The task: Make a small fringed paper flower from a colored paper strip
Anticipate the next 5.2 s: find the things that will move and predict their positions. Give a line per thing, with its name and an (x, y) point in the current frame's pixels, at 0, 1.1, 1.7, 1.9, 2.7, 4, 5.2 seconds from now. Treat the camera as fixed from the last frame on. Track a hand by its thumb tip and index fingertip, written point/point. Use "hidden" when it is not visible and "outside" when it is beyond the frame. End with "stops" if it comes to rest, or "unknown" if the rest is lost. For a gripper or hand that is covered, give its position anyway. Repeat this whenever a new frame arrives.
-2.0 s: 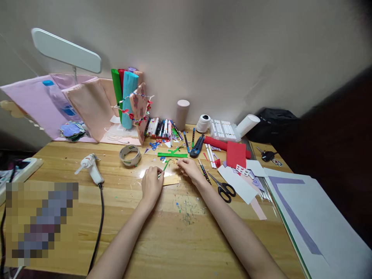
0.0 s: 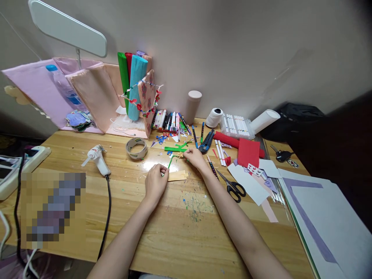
small orange fringed paper flower: (181, 155) (206, 182) (199, 169) stops
white rectangular paper piece: (249, 184) (249, 184) (249, 184) (249, 184) (246, 180) (196, 198) (198, 194)
black marker with blue end: (202, 133) (202, 133) (202, 133) (202, 133) (202, 133) (203, 130) (228, 179)
green marker cap: (203, 125) (203, 125) (203, 125) (203, 125) (203, 125) (204, 119) (205, 201)
left hand: (167, 170)/(166, 172) (211, 186)/(213, 180) (206, 173)/(200, 161) (232, 192)/(228, 186) (203, 183)/(201, 183) (184, 184)/(186, 184) (215, 213)/(214, 206)
right hand: (184, 155)/(185, 156) (211, 181)/(212, 184) (255, 184)/(252, 181) (262, 181)/(248, 176) (255, 189)/(257, 184) (199, 120)/(199, 118) (211, 184)/(212, 182)

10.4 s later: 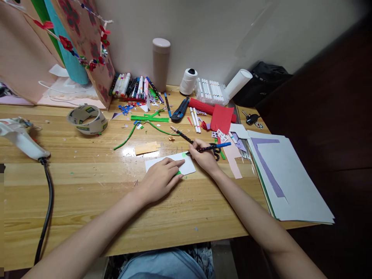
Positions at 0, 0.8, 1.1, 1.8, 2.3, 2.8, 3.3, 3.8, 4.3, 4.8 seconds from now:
small orange fringed paper flower: (171, 139) (171, 139) (171, 139) (171, 139) (171, 138) (188, 159) (187, 159) (186, 159) (165, 146) (165, 148)
white rectangular paper piece: (170, 165) (170, 165) (170, 165) (171, 168) (171, 168) (178, 150) (179, 144) (177, 145) (175, 171) (175, 174)
black marker with blue end: (209, 148) (209, 148) (208, 148) (210, 168) (197, 164) (210, 159) (213, 162) (214, 165) (198, 161) (226, 156)
green marker cap: (179, 173) (178, 173) (179, 173) (160, 151) hidden hidden hidden hidden (154, 150) (154, 148)
left hand: (183, 177)/(183, 177) (183, 177)/(183, 176) (183, 177)/(183, 176) (164, 154)/(166, 156) (171, 141)/(168, 141) (182, 164)/(182, 162) (183, 162)/(183, 162) (183, 163)/(183, 163) (166, 147)/(163, 147) (168, 153)/(162, 142)
right hand: (190, 146)/(197, 154) (189, 150)/(196, 155) (188, 149)/(195, 155) (194, 148)/(189, 149) (190, 162)/(191, 156) (197, 153)/(207, 151) (196, 154)/(205, 153) (195, 159)/(205, 155) (190, 155)/(193, 154) (204, 146)/(197, 146)

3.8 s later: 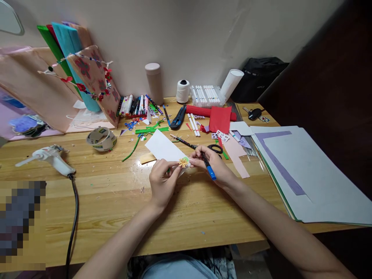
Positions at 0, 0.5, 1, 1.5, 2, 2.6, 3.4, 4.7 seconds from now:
small orange fringed paper flower: (183, 163) (165, 153) stops
white rectangular paper piece: (167, 150) (173, 175) stops
black marker with blue end: (208, 166) (198, 163) (220, 155) (203, 168) (201, 185) (280, 140) (211, 162) (213, 161)
green marker cap: hidden (155, 158) (156, 156) (175, 168) (169, 170) (163, 171) (171, 172) (172, 174)
left hand: (180, 166)/(180, 166) (165, 154)/(164, 154) (169, 159)/(162, 150) (174, 174)/(182, 160) (176, 181)/(185, 162) (177, 175)/(177, 172) (179, 174)/(178, 173) (180, 174)/(182, 171)
right hand: (189, 161)/(200, 157) (190, 159)/(192, 158) (198, 149)/(193, 150) (182, 170)/(185, 169) (178, 185)/(178, 186) (250, 142)/(245, 144) (189, 159)/(198, 167) (192, 163)/(200, 167)

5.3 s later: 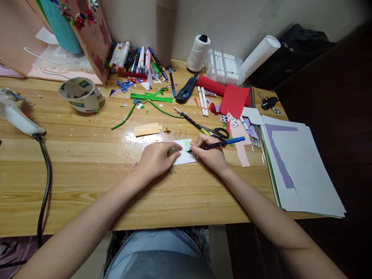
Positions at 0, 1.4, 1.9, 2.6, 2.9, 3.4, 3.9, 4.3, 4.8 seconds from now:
white rectangular paper piece: (177, 152) (177, 152) (177, 152) (177, 152) (177, 152) (177, 152) (175, 153) (165, 156) (166, 171)
black marker with blue end: (217, 145) (220, 143) (219, 143) (217, 146) (208, 155) (205, 166) (208, 118) (204, 122) (204, 122)
green marker cap: (170, 151) (169, 152) (169, 152) (170, 151) (175, 154) (191, 145) (208, 135) (223, 127) (223, 127)
left hand: (180, 153)/(181, 150) (179, 153)/(181, 150) (179, 153)/(181, 150) (178, 153)/(179, 146) (180, 158)/(184, 151) (181, 168)/(188, 157) (174, 157)/(171, 141) (170, 145)/(164, 151) (176, 157)/(173, 156)
right hand: (191, 143)/(200, 151) (193, 141)/(202, 149) (193, 142)/(202, 148) (191, 148)/(196, 147) (184, 156)/(184, 154) (179, 176)/(179, 174) (215, 122)/(214, 121) (223, 141)/(219, 135) (208, 144)/(205, 139)

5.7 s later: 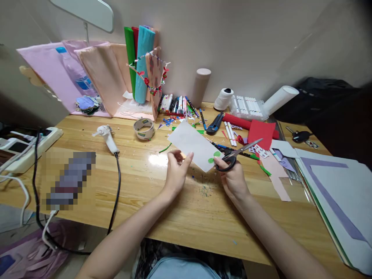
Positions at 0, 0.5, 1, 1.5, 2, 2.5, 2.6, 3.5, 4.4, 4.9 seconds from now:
white rectangular paper piece: (194, 145) (165, 146) (170, 160) (171, 151) (179, 145) (178, 144) (179, 145) (175, 144) (178, 144) (178, 140)
black-handled scissors: (232, 156) (205, 174) (197, 187) (197, 186) (207, 181) (207, 179) (208, 178) (210, 172) (210, 172) (208, 174)
left hand: (192, 153)/(185, 152) (179, 147)/(178, 146) (184, 156)/(191, 168) (182, 151)/(182, 150) (190, 153)/(188, 153) (188, 151)/(187, 151) (190, 151)/(189, 152) (188, 149)/(187, 148) (190, 150)/(188, 151) (185, 146)/(185, 150)
right hand: (213, 156)/(217, 156) (212, 174)/(196, 189) (196, 184)/(185, 201) (198, 184)/(189, 200) (211, 180)/(204, 200) (211, 180)/(203, 196) (213, 177)/(200, 194) (211, 173)/(206, 187) (211, 174)/(206, 188) (207, 177)/(206, 190)

